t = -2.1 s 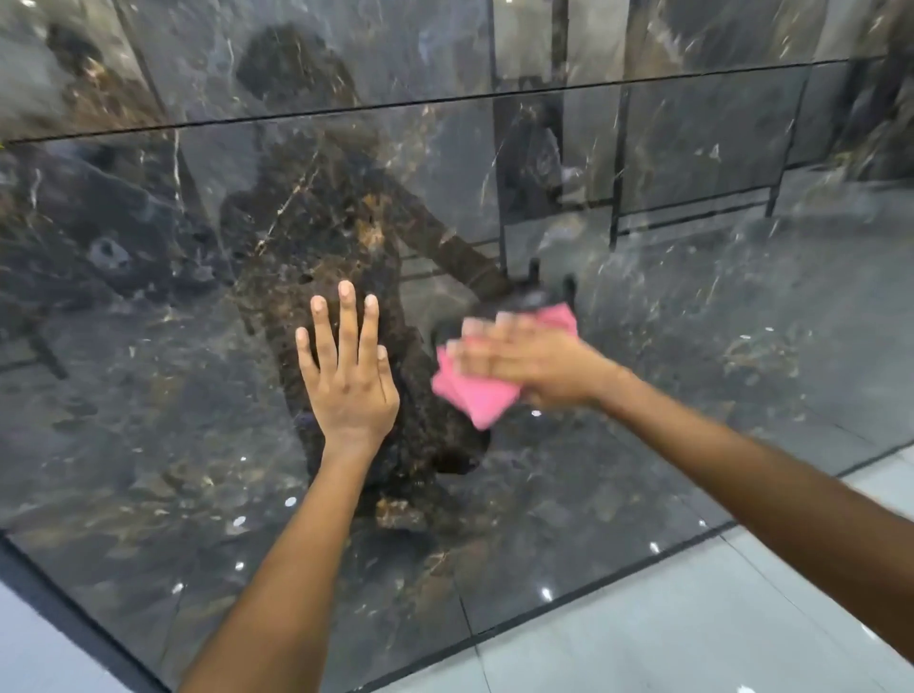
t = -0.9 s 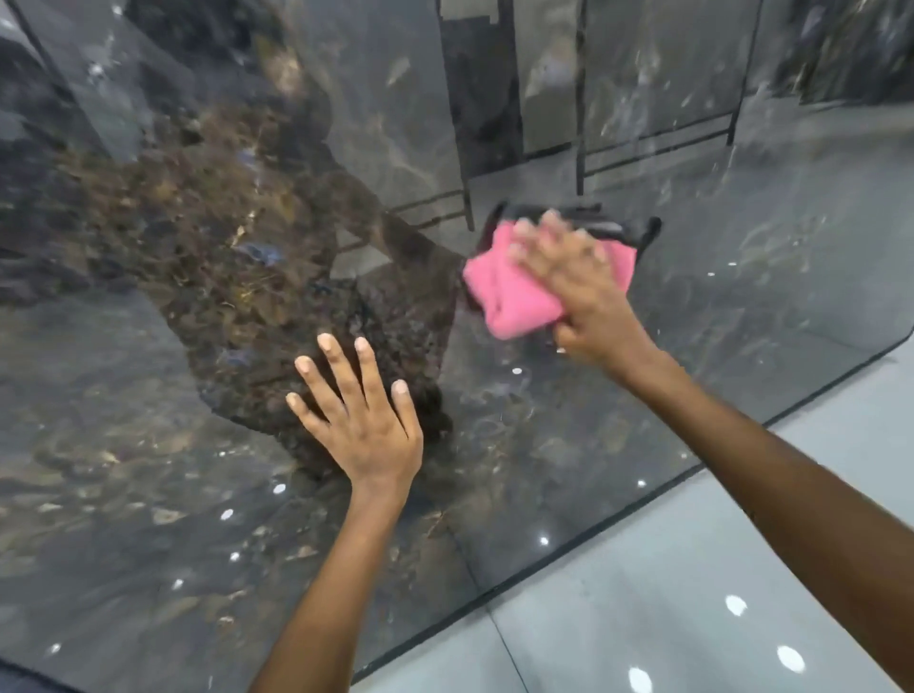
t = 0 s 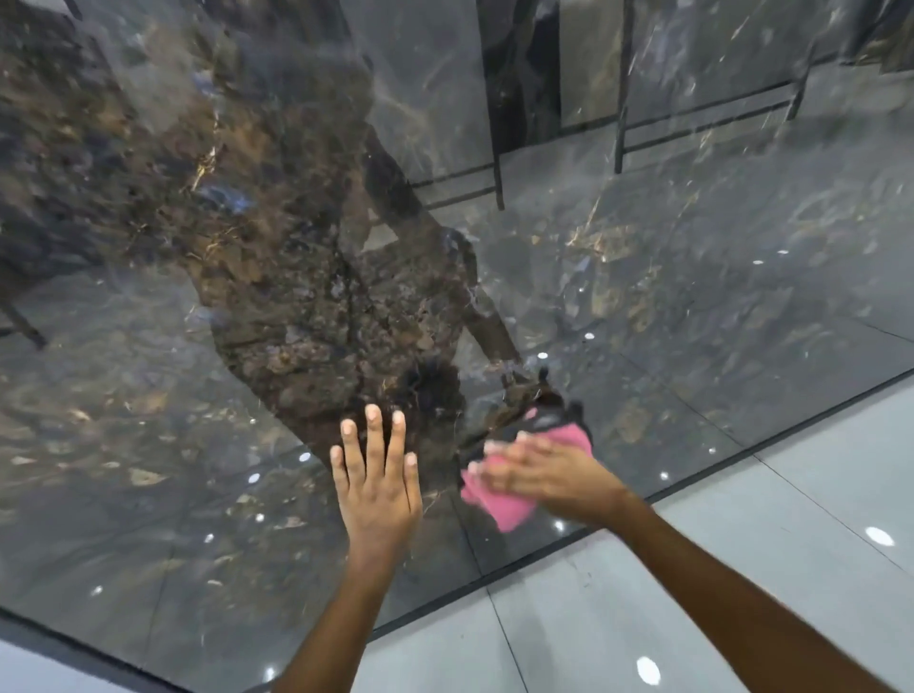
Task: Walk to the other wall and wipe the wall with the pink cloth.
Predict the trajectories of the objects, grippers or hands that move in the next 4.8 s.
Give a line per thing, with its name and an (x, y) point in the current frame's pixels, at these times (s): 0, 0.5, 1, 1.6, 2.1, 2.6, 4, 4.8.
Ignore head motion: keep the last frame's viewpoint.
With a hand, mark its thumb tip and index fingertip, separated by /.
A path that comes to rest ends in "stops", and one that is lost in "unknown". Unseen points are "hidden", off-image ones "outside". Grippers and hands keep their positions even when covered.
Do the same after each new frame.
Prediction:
pink cloth with dark trim: (526, 469) (557, 490) (532, 522) (575, 460) (580, 515) (587, 520) (657, 132) outside
left hand: (409, 453)/(389, 410) (413, 465)/(392, 431) (411, 470)/(395, 434) (436, 511)/(418, 483) (436, 509)/(418, 481) (439, 510)/(422, 483) (459, 96)/outside outside
right hand: (537, 451)/(473, 436) (584, 494)/(521, 464) (552, 505)/(483, 520) (554, 452)/(585, 463) (566, 494)/(570, 504) (557, 515)/(560, 517) (624, 109)/(683, 70) (776, 16)/outside

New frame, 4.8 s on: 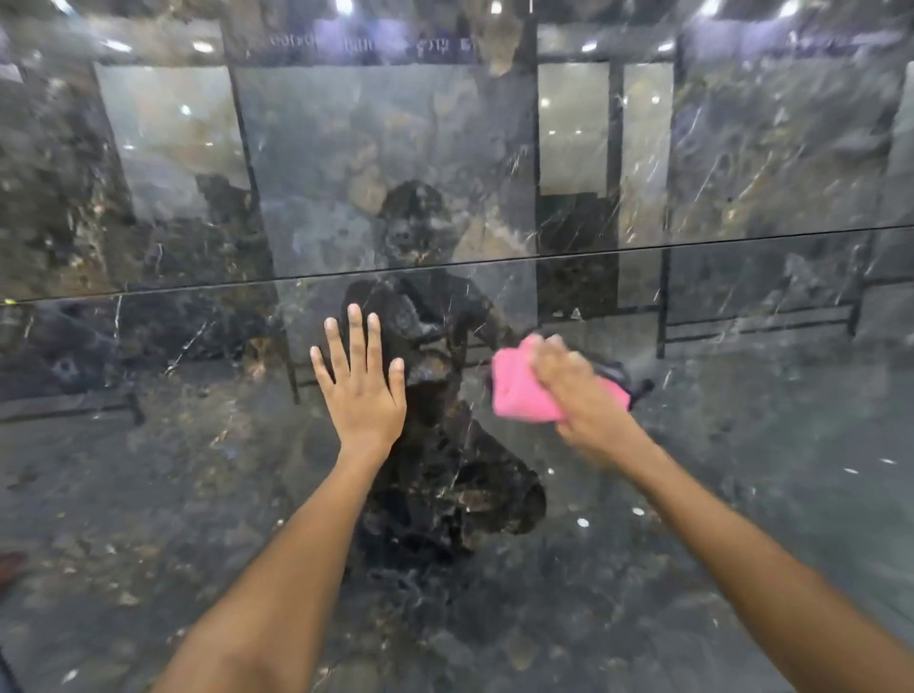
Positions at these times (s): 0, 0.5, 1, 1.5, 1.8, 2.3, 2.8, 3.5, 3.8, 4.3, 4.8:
pink cloth with dark trim: (557, 383) (491, 445) (543, 447) (471, 460) (576, 269) (643, 296) (619, 357) (524, 381) (521, 563) (549, 424) (505, 567)
left hand: (390, 356)/(359, 315) (390, 357)/(361, 316) (390, 358)/(361, 318) (386, 358)/(365, 317) (396, 360)/(375, 323) (464, 399)/(433, 365) (428, 427)/(399, 392) (414, 452)/(389, 417) (413, 455)/(389, 418) (395, 482)/(384, 446) (346, 462)/(319, 430)
right hand: (565, 390)/(553, 325) (496, 461)/(441, 436) (540, 467)/(508, 417) (483, 468)/(428, 454) (583, 309)/(556, 251) (645, 317)/(610, 272) (618, 371)/(584, 329) (523, 399)/(502, 351) (535, 549)/(481, 534) (545, 446)/(544, 389) (520, 560)/(465, 548)

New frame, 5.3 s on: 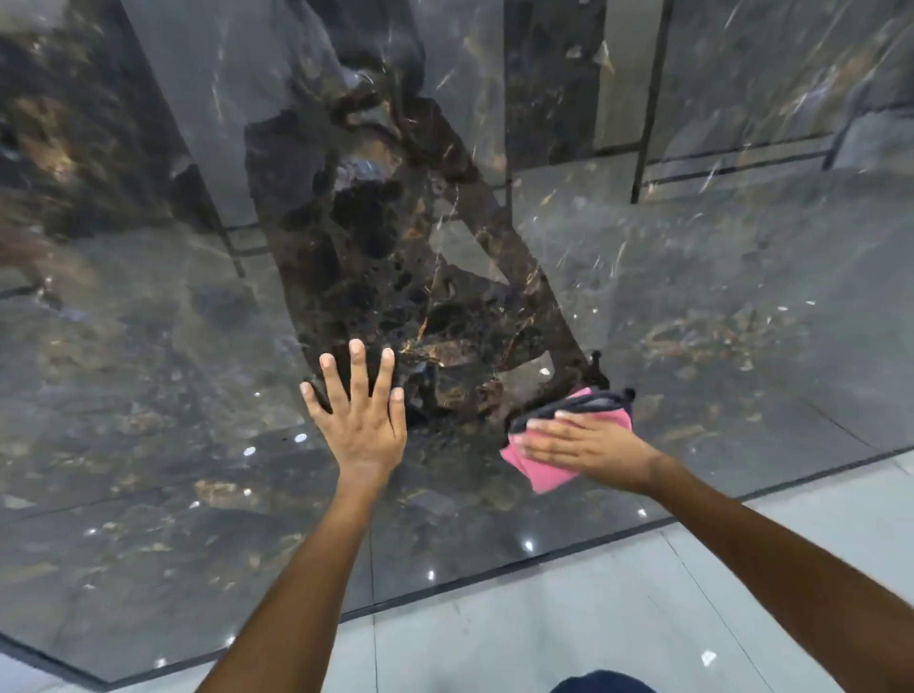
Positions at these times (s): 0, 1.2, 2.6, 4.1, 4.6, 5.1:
pink cloth with dark trim: (566, 439) (544, 483) (534, 488) (518, 576) (569, 562) (653, 475)
left hand: (391, 382)/(374, 342) (405, 463)/(388, 434) (419, 480)/(404, 449) (431, 487)/(422, 461) (439, 480)/(426, 452) (527, 438)/(527, 409)
right hand: (586, 438)/(517, 423) (562, 485)/(503, 475) (547, 499)/(504, 475) (532, 575)/(493, 571) (590, 557)/(532, 557) (647, 478)/(657, 478)

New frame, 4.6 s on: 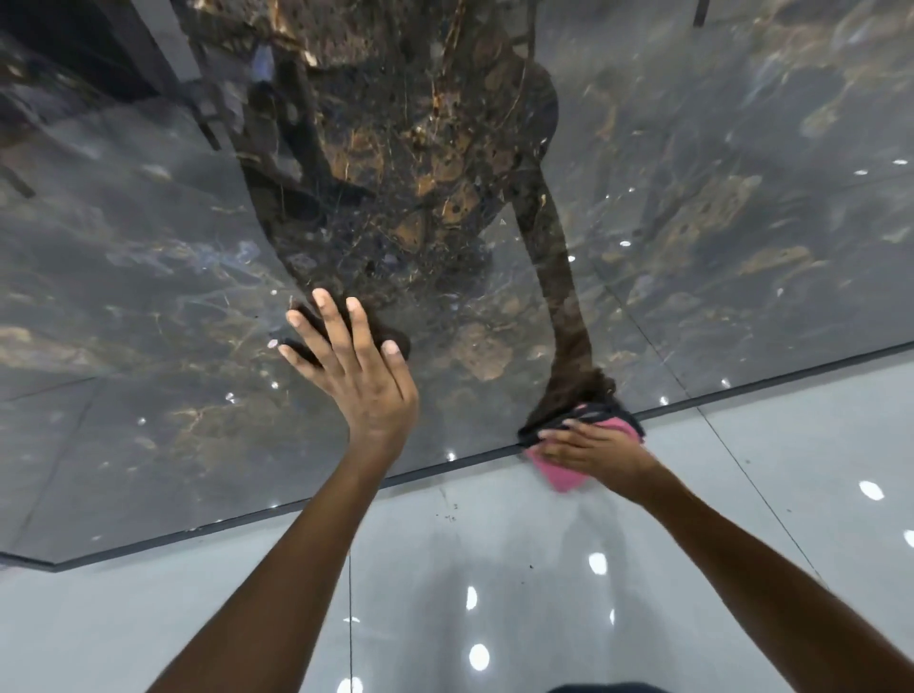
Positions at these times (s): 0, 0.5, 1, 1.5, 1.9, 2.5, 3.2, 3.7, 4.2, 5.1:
pink cloth with dark trim: (580, 444) (706, 335) (696, 379) (800, 167) outside outside hidden outside outside outside
left hand: (382, 331)/(350, 285) (517, 262)/(511, 197) (518, 268)/(515, 206) (529, 235)/(543, 170) outside unknown
right hand: (607, 438)/(531, 439) (698, 337)/(710, 340) (693, 358)/(704, 369) (754, 187)/(878, 114) outside unknown

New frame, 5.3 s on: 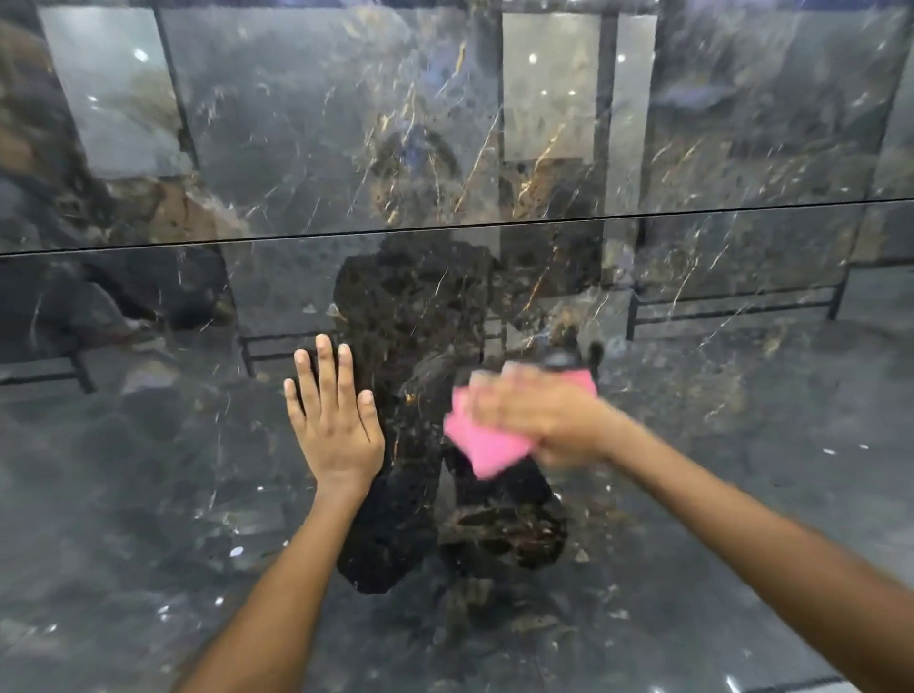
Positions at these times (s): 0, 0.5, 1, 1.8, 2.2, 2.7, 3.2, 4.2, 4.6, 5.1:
pink cloth with dark trim: (514, 419) (536, 453) (551, 531) (443, 399) (468, 335) (475, 450) (514, 560) (542, 668) (502, 572) outside
left hand: (356, 386)/(328, 342) (355, 388)/(331, 346) (366, 438)/(343, 397) (362, 516)/(353, 477) (303, 455)/(275, 415) (308, 461)/(277, 425) (378, 544)/(350, 511) (425, 628)/(410, 597) (420, 629)/(412, 594) (414, 665)/(408, 629)
right hand: (530, 399)/(480, 372) (542, 456)/(489, 439) (553, 519)/(506, 473) (447, 447)/(402, 413) (439, 362)/(424, 324) (480, 462)/(442, 447) (514, 547)/(477, 536) (563, 684)/(513, 651) (492, 608)/(473, 587) outside

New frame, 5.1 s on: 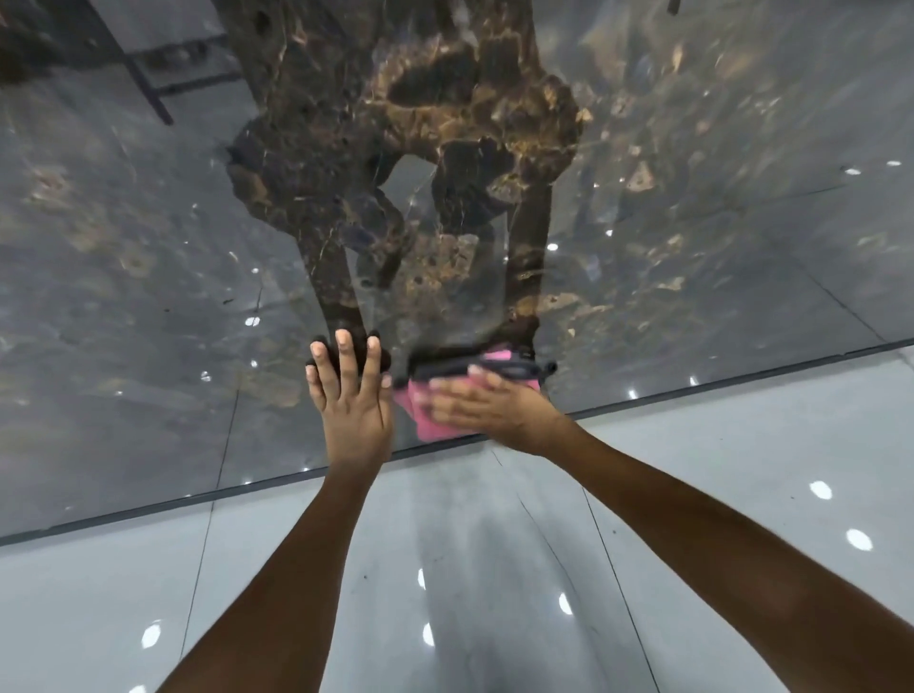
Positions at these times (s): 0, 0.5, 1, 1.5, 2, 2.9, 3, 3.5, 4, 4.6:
pink cloth with dark trim: (466, 394) (514, 342) (566, 341) (609, 340) (615, 39) hidden outside hidden hidden hidden
left hand: (381, 369)/(361, 328) (444, 299)/(431, 241) (469, 309)/(448, 265) (468, 308)/(447, 265) outside outside unknown
right hand: (491, 395)/(430, 407) (505, 351)/(475, 313) unknown

